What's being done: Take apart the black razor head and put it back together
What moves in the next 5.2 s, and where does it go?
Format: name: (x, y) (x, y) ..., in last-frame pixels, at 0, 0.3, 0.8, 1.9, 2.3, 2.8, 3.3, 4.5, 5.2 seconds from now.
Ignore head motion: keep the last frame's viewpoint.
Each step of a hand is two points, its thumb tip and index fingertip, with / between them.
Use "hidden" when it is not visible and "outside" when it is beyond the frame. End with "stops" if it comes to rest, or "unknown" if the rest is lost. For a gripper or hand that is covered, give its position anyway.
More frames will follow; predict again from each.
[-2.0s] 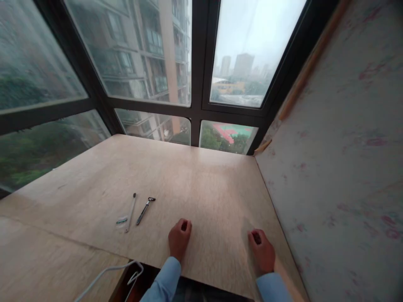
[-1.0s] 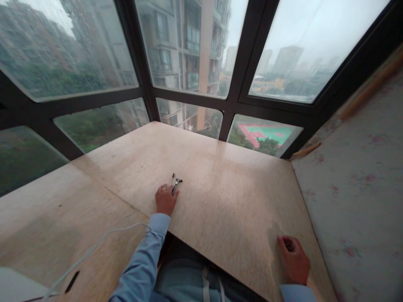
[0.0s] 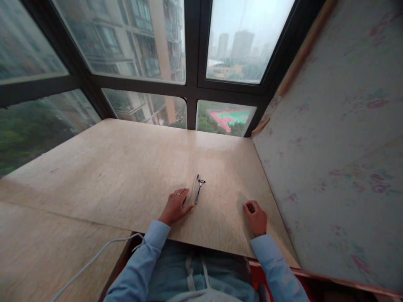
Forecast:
left hand: (192, 204)/(190, 190) (181, 203)/(182, 194) (188, 205)/(188, 194) (193, 209)/(194, 202) (179, 198)/(180, 186) (186, 201)/(180, 192) (194, 207)/(193, 199) (187, 210)/(189, 209) (183, 207)/(185, 204)
right hand: (244, 203)/(246, 206) (242, 202)/(244, 205) (241, 206)/(243, 209) (233, 224)/(234, 224) (233, 222)/(234, 223) (233, 223)/(234, 224) (218, 214)/(218, 212) (222, 218)/(226, 231) (228, 221)/(234, 235)

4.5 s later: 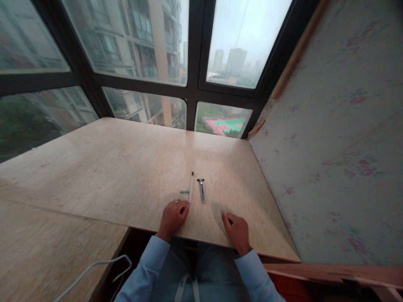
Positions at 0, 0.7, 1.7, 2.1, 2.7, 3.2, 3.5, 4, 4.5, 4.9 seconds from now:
left hand: (187, 205)/(188, 205) (183, 202)/(184, 199) (181, 200)/(184, 198) (181, 200)/(183, 199) (179, 197)/(182, 195) (179, 197)/(182, 195) (178, 196)/(181, 194) stops
right hand: (223, 212)/(226, 227) (229, 215)/(235, 229) (209, 207)/(212, 202) (201, 199)/(203, 202) (200, 197)/(203, 203) (201, 197)/(204, 199) (201, 197)/(204, 199) (201, 197)/(204, 200) (204, 198)/(204, 203) (212, 198)/(210, 205)

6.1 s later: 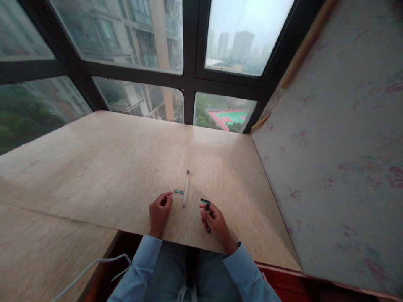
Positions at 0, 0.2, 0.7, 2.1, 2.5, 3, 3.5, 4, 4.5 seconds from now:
black and silver razor handle: (208, 217) (206, 217) (206, 213) (209, 223) (208, 221) (202, 227) (201, 222) (197, 226) (198, 225)
left hand: (171, 196)/(172, 194) (171, 196)/(172, 194) (171, 196)/(172, 194) (177, 199)/(179, 195) (174, 201)/(177, 198) (201, 208)/(204, 208) (201, 212)/(200, 208) (200, 210)/(202, 208) (201, 212)/(204, 209)
right hand: (202, 209)/(200, 207) (201, 211)/(198, 208) (198, 213)/(196, 212) (207, 209)/(201, 219) (208, 207)/(201, 218) (202, 207)/(195, 223) (200, 207)/(199, 222) (204, 205)/(200, 202) (205, 206)/(200, 206)

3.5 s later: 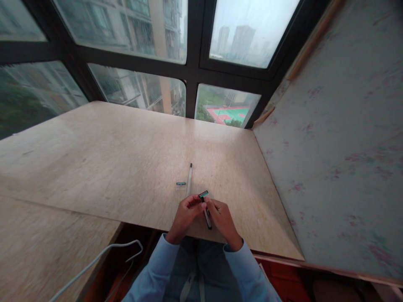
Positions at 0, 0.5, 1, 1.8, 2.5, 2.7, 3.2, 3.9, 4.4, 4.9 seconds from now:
black and silver razor handle: (207, 213) (203, 217) (203, 217) (202, 217) (199, 217) (198, 215) (197, 213) (195, 212) (207, 208) (204, 210)
black razor head with green strip: (203, 194) (204, 194) (204, 196) (205, 197) (206, 199) (206, 199) (206, 200) (205, 198) (218, 199) (214, 200)
left hand: (206, 203)/(205, 199) (205, 201)/(207, 200) (206, 203)/(209, 201) (207, 203)/(208, 201) (207, 205)/(204, 203) (205, 205)/(204, 200) (205, 206)/(204, 201) (201, 204)/(200, 200) (215, 198)/(218, 201) (211, 200)/(212, 200)
right hand: (206, 198)/(204, 214) (210, 196)/(205, 194) (211, 198)/(206, 197) (207, 204)/(206, 195) (210, 202)/(203, 196) (210, 203)/(203, 197) (212, 204)/(204, 198) (209, 202)/(207, 193) (211, 205)/(210, 215) (213, 202)/(212, 211)

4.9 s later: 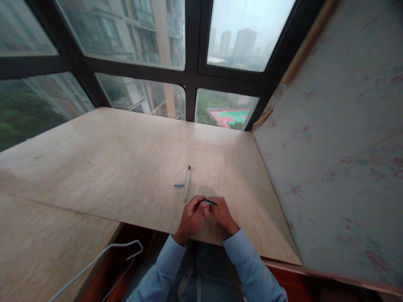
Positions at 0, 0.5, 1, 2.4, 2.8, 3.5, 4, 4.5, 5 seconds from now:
black and silver razor handle: (199, 211) (188, 212) (184, 210) (187, 209) (187, 209) (189, 210) (193, 213) (193, 213) (193, 210)
black razor head with green strip: (210, 202) (194, 199) (193, 197) (194, 195) (196, 197) (199, 197) (201, 199) (201, 199) (210, 195)
left hand: (206, 202)/(208, 202) (194, 202)/(196, 207) (191, 202)/(191, 199) (190, 202)/(191, 196) (193, 204)/(192, 196) (194, 205)/(196, 203) (194, 200)/(199, 213) stops
right hand: (209, 204)/(209, 213) (207, 193)/(204, 193) (195, 186)/(196, 190) (198, 199)/(200, 196) (201, 198)/(200, 194) (200, 202)/(199, 194) (202, 204)/(199, 195) (202, 205)/(199, 196) (210, 201)/(209, 192)

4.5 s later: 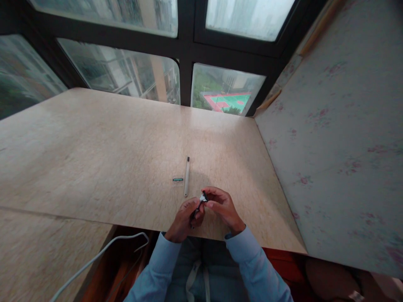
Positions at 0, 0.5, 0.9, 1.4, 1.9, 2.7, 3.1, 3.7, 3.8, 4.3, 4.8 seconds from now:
black and silver razor handle: (196, 211) (196, 207) (206, 197) (210, 184) (212, 184) (210, 190) stops
black razor head with green strip: (205, 195) (215, 191) (235, 188) (236, 185) (232, 187) (207, 203) (197, 201) (175, 199) (174, 198) (179, 197) (177, 192)
left hand: (198, 198)/(201, 212) (197, 196)/(199, 209) (212, 194)/(215, 194) (208, 190)/(215, 181) (211, 189)/(216, 180) (203, 204)/(209, 198) (193, 208)/(199, 196) (167, 194)/(180, 200) (167, 192)/(178, 199) (175, 193)/(181, 196) (174, 188)/(182, 189)
right hand: (207, 204)/(203, 192) (215, 198)/(213, 187) (237, 192)/(234, 185) (234, 191)/(234, 183) (228, 192)/(230, 185) (203, 210)/(207, 199) (196, 206)/(197, 198) (190, 179)/(192, 174) (185, 177)/(190, 174) (188, 176)/(190, 178) (188, 177)/(191, 184)

